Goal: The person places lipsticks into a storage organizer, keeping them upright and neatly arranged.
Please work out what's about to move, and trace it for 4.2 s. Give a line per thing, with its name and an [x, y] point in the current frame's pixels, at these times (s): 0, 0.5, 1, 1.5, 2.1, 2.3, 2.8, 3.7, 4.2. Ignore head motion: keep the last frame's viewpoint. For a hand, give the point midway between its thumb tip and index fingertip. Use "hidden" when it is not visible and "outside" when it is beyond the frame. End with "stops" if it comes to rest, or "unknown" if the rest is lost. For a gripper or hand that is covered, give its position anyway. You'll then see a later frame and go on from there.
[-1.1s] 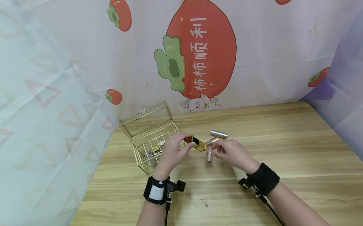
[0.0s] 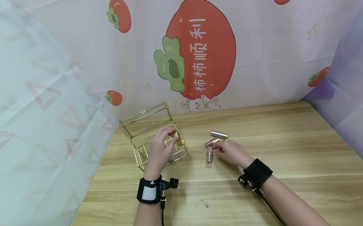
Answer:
square gold lipstick with black band: [176, 137] [170, 137] [170, 140] [169, 142] [171, 145] [171, 145] [170, 145] [170, 146] [171, 148]
left hand: [175, 133] [169, 133] [169, 136] [169, 138] [171, 140] [171, 140] [170, 141] stops

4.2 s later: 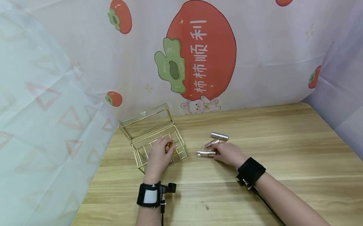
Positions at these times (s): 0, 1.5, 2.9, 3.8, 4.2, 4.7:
square gold lipstick with black band: [171, 149] [175, 156] stops
rose-gold lipstick with clear cap: [206, 154] [204, 148] [202, 148] [199, 148] [187, 148] [180, 143]
left hand: [171, 144] [177, 145] [191, 147] [191, 145] [184, 142] [176, 138]
right hand: [211, 157] [208, 150] [205, 151] [205, 153] [209, 152] [216, 151]

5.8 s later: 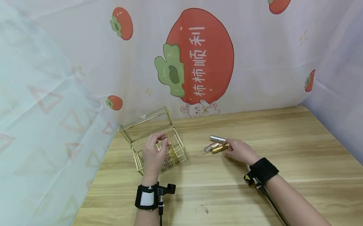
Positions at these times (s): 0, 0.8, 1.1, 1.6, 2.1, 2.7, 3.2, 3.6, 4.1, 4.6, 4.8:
rose-gold lipstick with clear cap: [166, 143] [166, 144] [167, 144] [168, 145] [168, 146] [169, 147] [169, 148] [170, 149] hidden hidden hidden
slim rounded gold lipstick: [220, 149] [220, 149] [221, 149] [221, 149] [220, 150] [221, 150] [221, 152] [222, 151] [218, 146] [212, 146] [211, 146]
left hand: [163, 137] [165, 139] [165, 140] [167, 142] [168, 143] [168, 143] [168, 143] [168, 142] [172, 142] [187, 145] [192, 146]
right hand: [222, 150] [221, 150] [221, 150] [221, 150] [222, 150] [223, 151] [223, 153] [224, 151] [221, 149] [216, 149] [214, 149]

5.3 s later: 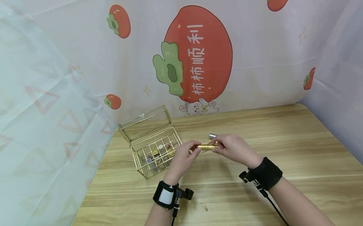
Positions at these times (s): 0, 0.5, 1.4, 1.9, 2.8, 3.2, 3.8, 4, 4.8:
slim rounded gold lipstick: [207, 147] [206, 147] [203, 146] [198, 146] [178, 144] [170, 143] [159, 143] [155, 144] [141, 148]
left hand: [199, 147] [199, 147] [197, 144] [192, 143] [173, 140] [164, 139] [151, 140] [148, 140] [133, 144]

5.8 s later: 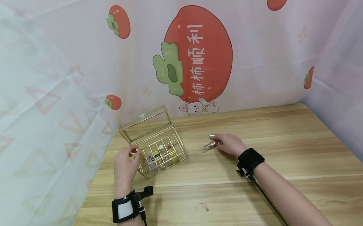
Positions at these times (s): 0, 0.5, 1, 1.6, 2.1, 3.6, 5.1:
slim rounded gold lipstick: [140, 154] [141, 156] [143, 160] [143, 161] hidden [143, 162] [143, 162]
rose-gold lipstick with clear cap: [209, 146] [209, 146] [209, 145] [209, 145] [208, 145] [206, 144] [198, 146]
left hand: [135, 150] [137, 153] [139, 157] [141, 159] [140, 156] [168, 149] [189, 146]
right hand: [213, 144] [213, 144] [214, 146] [214, 146] [214, 147] [210, 144] [203, 147]

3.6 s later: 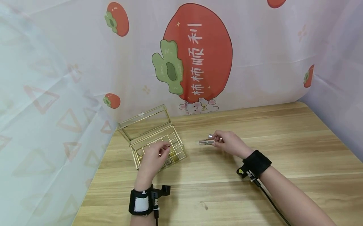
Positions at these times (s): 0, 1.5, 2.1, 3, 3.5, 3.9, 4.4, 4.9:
rose-gold lipstick with clear cap: [206, 143] [197, 144] [198, 144] [196, 143] [194, 144] [183, 143] [172, 141] [162, 140]
left hand: [167, 148] [188, 145] [188, 144] [188, 140] [187, 139] [181, 137] [170, 136] [160, 134]
right hand: [210, 143] [202, 145] [203, 145] [201, 149] [202, 150] [207, 148] [215, 146] [219, 143]

